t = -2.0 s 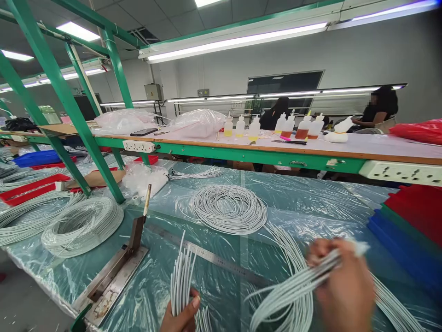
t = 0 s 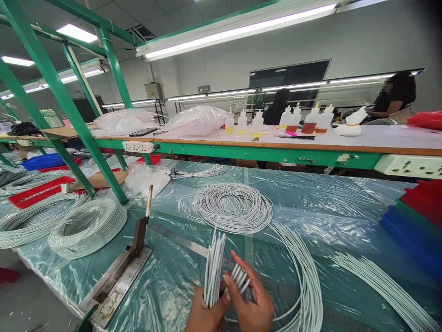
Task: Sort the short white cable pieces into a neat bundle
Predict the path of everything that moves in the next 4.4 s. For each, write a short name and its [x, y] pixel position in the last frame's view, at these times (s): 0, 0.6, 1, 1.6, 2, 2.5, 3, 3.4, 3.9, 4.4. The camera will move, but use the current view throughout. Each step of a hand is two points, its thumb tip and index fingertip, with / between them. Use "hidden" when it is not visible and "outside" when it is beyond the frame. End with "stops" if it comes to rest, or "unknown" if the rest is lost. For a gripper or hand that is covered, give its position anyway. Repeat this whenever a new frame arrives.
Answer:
bundle of white cable pieces: [214, 270] [215, 271] [218, 271] [214, 273] [217, 273] [213, 275] [212, 276] [210, 277] [207, 278] [211, 282]
bundle of white cable pieces: [240, 279] [240, 280] [238, 286] [234, 284] [235, 287] [233, 288] [231, 288] [230, 286] [229, 291] [232, 296]
left hand: [233, 287]/[231, 286] [236, 295]/[239, 306] [238, 300]/[243, 303] [234, 298]/[238, 313] [236, 301]/[239, 314] [230, 297]/[232, 304] [229, 296]/[228, 290] [227, 293]/[225, 287] [226, 291]/[226, 286] [228, 301]/[227, 296]
right hand: [229, 275]/[235, 257] [227, 281]/[235, 247] [230, 276]/[229, 268] [228, 277]/[230, 247] [228, 280]/[226, 262] [232, 282]/[225, 271] [232, 281]/[231, 284] [230, 278]/[229, 290] [230, 280]/[228, 294] [231, 282]/[231, 297]

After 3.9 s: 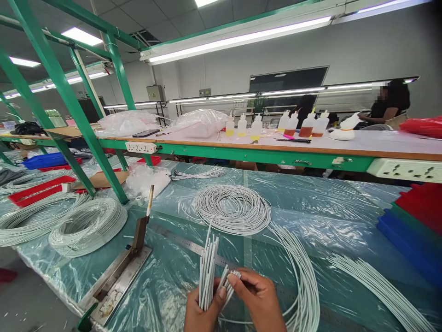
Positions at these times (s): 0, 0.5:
left hand: [225, 285]/[225, 282] [228, 295]/[226, 291]

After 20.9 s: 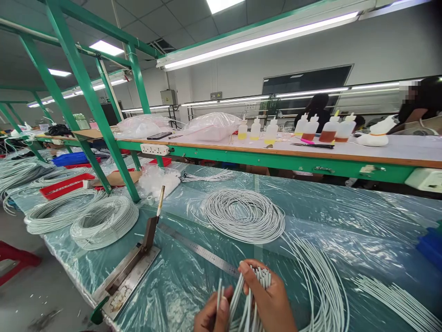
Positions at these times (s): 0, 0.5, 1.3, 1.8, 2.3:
bundle of white cable pieces: [253, 290] [254, 294] [249, 293] [248, 284] [257, 279]
right hand: [243, 260]/[241, 272] [235, 275]/[234, 285] [235, 277]/[233, 284] [234, 257]/[237, 266] [245, 278]/[263, 227]

